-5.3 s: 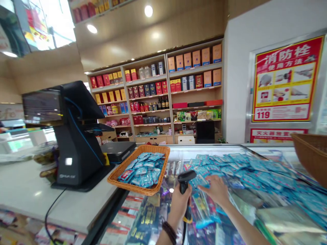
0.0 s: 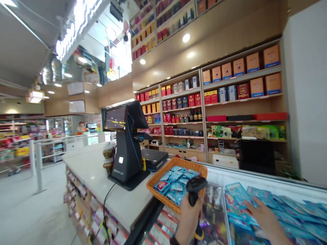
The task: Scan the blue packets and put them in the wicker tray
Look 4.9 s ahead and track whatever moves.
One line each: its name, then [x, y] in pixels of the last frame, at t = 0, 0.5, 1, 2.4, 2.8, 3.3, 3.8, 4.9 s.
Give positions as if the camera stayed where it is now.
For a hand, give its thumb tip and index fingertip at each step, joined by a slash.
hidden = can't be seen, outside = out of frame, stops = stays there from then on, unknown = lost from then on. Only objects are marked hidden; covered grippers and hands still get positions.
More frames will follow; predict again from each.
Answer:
black handheld barcode scanner: [195, 189] [162, 188] [185, 190] [240, 218] [242, 219] [238, 215] [172, 181] [200, 190]
small blue packet: hidden hidden hidden [271, 214] [268, 213] [268, 213] [219, 183] hidden
left hand: [204, 193]/[199, 200] [169, 190]/[165, 200] [194, 193]/[189, 202] [256, 225]/[248, 235] [258, 229]/[249, 236] [253, 225]/[245, 231] [180, 184]/[175, 193] [215, 196]/[208, 204]

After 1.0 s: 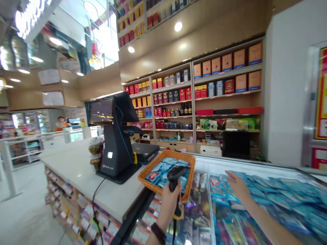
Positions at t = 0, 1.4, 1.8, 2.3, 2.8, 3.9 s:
black handheld barcode scanner: [176, 178] [222, 197] [223, 197] [220, 195] [163, 171] [189, 177]
small blue packet: hidden [246, 191] [244, 190] [244, 190] [205, 169] hidden
left hand: [183, 180]/[179, 188] [234, 201]/[228, 209] [235, 203]/[228, 210] [232, 201]/[225, 206] [170, 173]/[166, 182] [202, 180]/[196, 188]
right hand: [232, 178]/[229, 176] [251, 196]/[255, 199] [248, 196]/[255, 200] [250, 196]/[255, 200] [210, 172]/[212, 171] [240, 188]/[242, 188]

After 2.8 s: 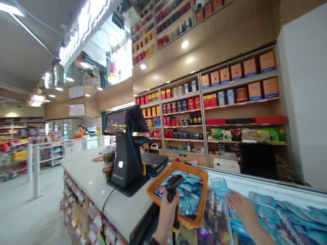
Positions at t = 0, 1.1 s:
black handheld barcode scanner: [173, 186] [201, 196]
left hand: [181, 189]/[176, 199] [217, 202]/[210, 210]
right hand: [226, 191]/[228, 191] [267, 217]/[269, 217]

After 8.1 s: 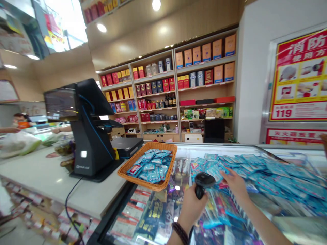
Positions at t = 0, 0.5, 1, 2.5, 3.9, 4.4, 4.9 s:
black handheld barcode scanner: [203, 184] [164, 165] [133, 169] [202, 176] [185, 167] [137, 164] [138, 165]
small blue packet: [216, 173] [186, 159] [154, 155] hidden hidden hidden hidden
small blue packet: hidden hidden hidden [226, 167] [212, 165] [167, 153] [162, 154]
left hand: [208, 194]/[205, 194] [171, 168]/[167, 173] [140, 166]/[136, 175] [211, 178]/[206, 185] [194, 169]/[189, 175] [145, 163]/[141, 171] [146, 164]/[142, 173]
right hand: [220, 170]/[222, 168] [189, 160]/[191, 158] [160, 156]/[162, 153] [226, 172]/[232, 172] [213, 171]/[223, 176] [168, 155]/[172, 155] [185, 154]/[184, 157]

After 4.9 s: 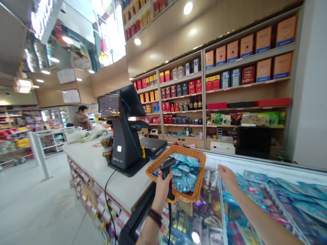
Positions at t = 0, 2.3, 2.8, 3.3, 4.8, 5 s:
black handheld barcode scanner: [167, 168] [244, 200] [201, 175] [164, 165] [250, 198] [252, 200]
small blue packet: hidden [276, 199] [221, 176] [185, 161] hidden hidden
left hand: [175, 169]/[170, 177] [260, 208]/[250, 214] [213, 178]/[206, 185] [172, 165]/[167, 172] [268, 207]/[255, 215] [271, 210]/[258, 215]
right hand: [217, 165]/[215, 168] [281, 209]/[277, 208] unknown

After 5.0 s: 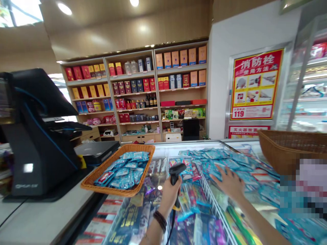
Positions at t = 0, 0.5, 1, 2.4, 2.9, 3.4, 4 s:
black handheld barcode scanner: [176, 173] [164, 173] [168, 172] [149, 169] [100, 178] [113, 177] [166, 171]
bunch of blue packets: [221, 170] [196, 167] [174, 173] stops
small blue packet: hidden hidden [182, 160] hidden [130, 164] hidden hidden
left hand: [184, 175]/[180, 182] [172, 173]/[169, 181] [174, 172]/[172, 179] [155, 169]/[153, 175] [108, 176]/[107, 187] [122, 175]/[119, 186] [174, 172]/[170, 179]
right hand: [212, 175]/[216, 166] [200, 168]/[205, 161] [184, 165]/[190, 167] unknown

